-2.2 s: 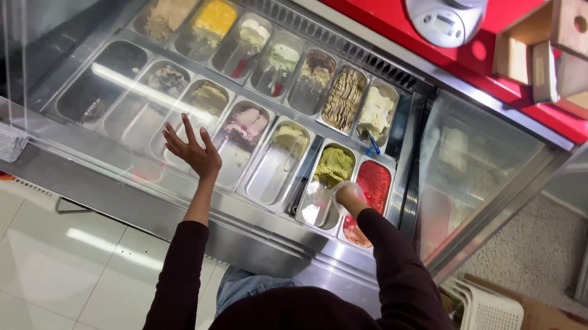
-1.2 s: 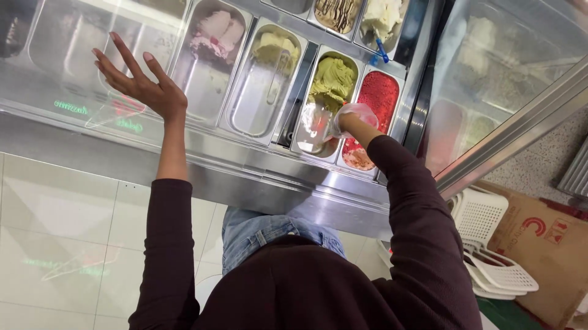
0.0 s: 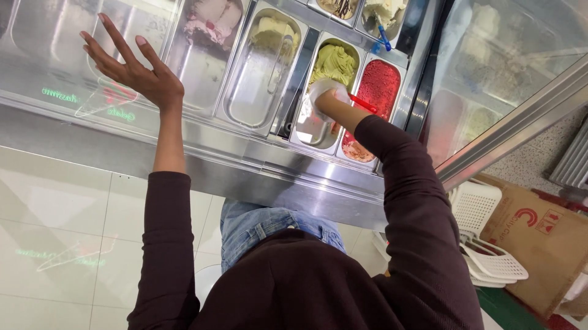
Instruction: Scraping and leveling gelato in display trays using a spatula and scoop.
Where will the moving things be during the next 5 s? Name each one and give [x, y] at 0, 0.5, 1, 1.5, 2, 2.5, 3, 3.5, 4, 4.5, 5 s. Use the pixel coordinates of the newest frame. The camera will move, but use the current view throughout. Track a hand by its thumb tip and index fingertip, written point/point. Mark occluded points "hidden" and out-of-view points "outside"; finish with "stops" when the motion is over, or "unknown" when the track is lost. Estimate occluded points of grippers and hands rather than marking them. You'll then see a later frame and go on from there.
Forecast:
pink silicone spatula: [331, 126] [328, 111] [327, 116] [327, 124] [327, 131] [327, 138] [331, 136] [315, 128] [337, 109] [386, 102] [362, 105]
red-handled metal gelato scoop: [352, 97] [352, 97] [352, 97] [352, 97] [352, 97] [352, 97] [352, 97] [352, 97] [352, 97] [334, 98] [312, 103]
left hand: [140, 38]/[106, 20] [142, 38]/[108, 19] [140, 42]/[107, 24] [133, 42]/[99, 23] [133, 44]/[100, 25] [138, 45]/[105, 28] [139, 45]/[106, 27] [130, 43]/[97, 24] [227, 88]/[219, 76] [340, 99]/[339, 105] [307, 110]/[309, 119]
right hand: [332, 109]/[325, 98] [336, 101]/[346, 97] [329, 130]/[347, 117] [326, 125]/[326, 121] [348, 110]/[353, 118] [337, 138]/[343, 137] [345, 144]/[348, 144] [328, 124]/[328, 123] [346, 120]/[339, 110] [383, 130]/[388, 116] [362, 119]/[364, 108]

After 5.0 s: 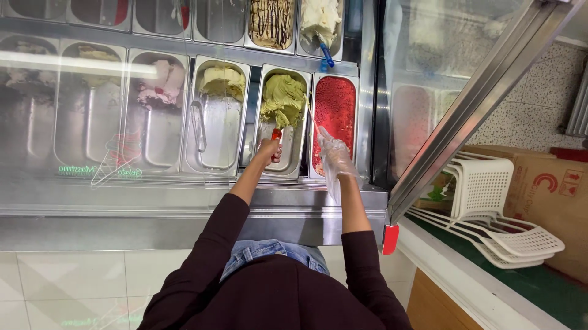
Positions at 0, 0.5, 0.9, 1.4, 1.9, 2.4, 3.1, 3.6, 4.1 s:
pink silicone spatula: [316, 126] [320, 111] [295, 110] [317, 116] [309, 114] [295, 129] [287, 143] [280, 134] [283, 145]
red-handled metal gelato scoop: [277, 132] [274, 141] [274, 141] [274, 142] [274, 144] [274, 142] [273, 145] [265, 142] [267, 139]
left hand: [278, 138]/[281, 147] [274, 149]/[277, 158] [274, 151]/[276, 159] [273, 152]/[276, 160] [273, 153]/[276, 162] [273, 153]/[275, 161] [272, 160]/[268, 164] [266, 157]/[262, 163] [264, 153]/[262, 160]
right hand: [319, 140]/[321, 128] [320, 118]/[323, 109] [297, 114]/[298, 102] [316, 119]/[313, 120] [305, 116]/[307, 116] [298, 140]/[297, 129] [286, 159]/[284, 150] [283, 139]/[276, 142] [287, 156]/[284, 151]

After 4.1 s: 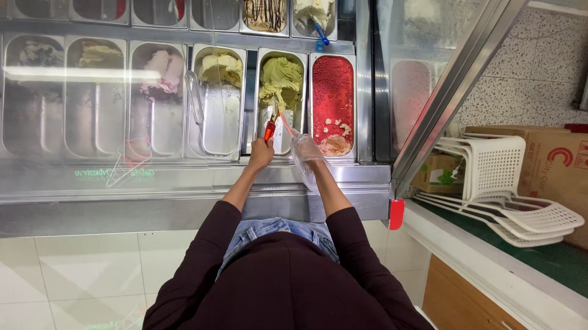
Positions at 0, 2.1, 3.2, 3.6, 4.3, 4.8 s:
pink silicone spatula: [288, 126] [282, 109] [292, 101] [288, 119] [300, 98] [295, 110]
right hand: [292, 138]/[289, 133] [286, 119]/[285, 119] [307, 118]/[295, 113] [289, 131]/[289, 125] [306, 104]/[299, 100] [295, 126]/[296, 117]

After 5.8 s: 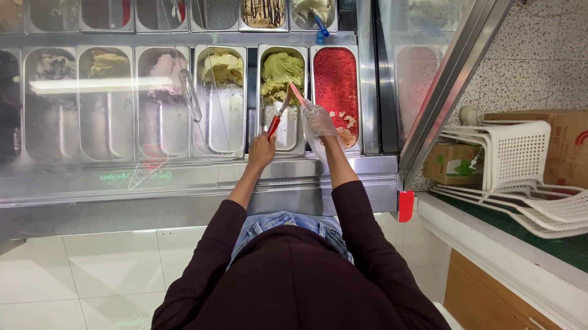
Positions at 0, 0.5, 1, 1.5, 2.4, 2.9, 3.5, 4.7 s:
pink silicone spatula: [300, 100] [303, 120] [290, 123] [287, 121] [286, 117] [296, 97] [285, 116] [290, 113]
red-handled metal gelato scoop: [277, 117] [272, 125] [272, 119] [270, 116] [274, 117] [271, 114] [269, 113] [266, 111]
left hand: [273, 134]/[269, 140] [269, 141]/[263, 137] [268, 133]/[270, 137] [267, 132]/[269, 137] [267, 135]/[268, 136] [267, 133]/[269, 133] [266, 132]/[268, 132] [264, 131]/[265, 128]
right hand: [301, 110]/[301, 102] [307, 126]/[304, 119] [291, 136]/[294, 133] [284, 131]/[292, 132] [295, 131]/[288, 126] [292, 106]/[292, 103] [295, 114]/[300, 127] [290, 127]/[291, 119]

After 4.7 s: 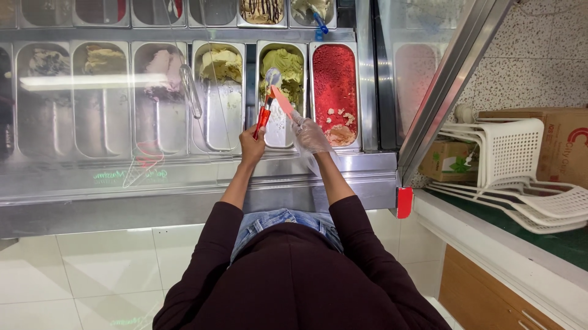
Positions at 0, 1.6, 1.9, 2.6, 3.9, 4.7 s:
pink silicone spatula: [289, 111] [298, 88] [305, 81] [301, 93] [301, 89] [305, 118]
left hand: [263, 129]/[264, 126] [259, 129]/[258, 127] [261, 130]/[261, 129] [261, 120]/[271, 118] [258, 123]/[259, 111] [263, 124]/[264, 110]
right hand: [289, 125]/[290, 117] [302, 100]/[300, 92] [304, 76]/[311, 96] [303, 99]/[299, 101] [314, 102]/[304, 95] [325, 119]/[307, 119]

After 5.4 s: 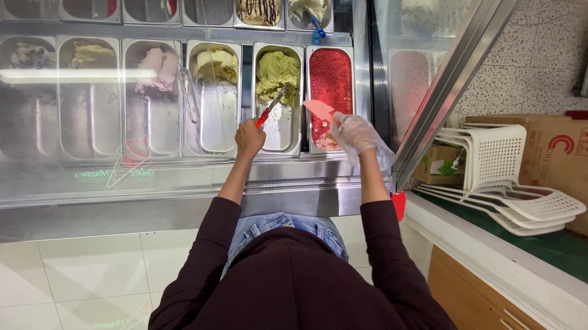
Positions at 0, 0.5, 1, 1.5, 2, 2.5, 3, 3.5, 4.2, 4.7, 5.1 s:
pink silicone spatula: [328, 116] [316, 96] [310, 109] [316, 89] [314, 98] [311, 105] [313, 114] [324, 90] [325, 96] [324, 102] [322, 130]
left hand: [261, 127]/[261, 122] [261, 132]/[259, 126] [261, 139]/[259, 131] [262, 139]/[259, 129] [262, 140]/[259, 129] [264, 138]/[261, 128] [265, 138]/[261, 127] [263, 139]/[260, 127] [261, 140]/[258, 129] stops
right hand: [333, 126]/[331, 122] [327, 97]/[332, 103] [324, 107]/[330, 108] [329, 98]/[327, 86] [326, 99]/[322, 93] [317, 101]/[320, 102] [320, 111]/[322, 115] [334, 92]/[345, 93] [337, 100]/[343, 99] [335, 108]/[334, 103] [334, 128]/[326, 134]

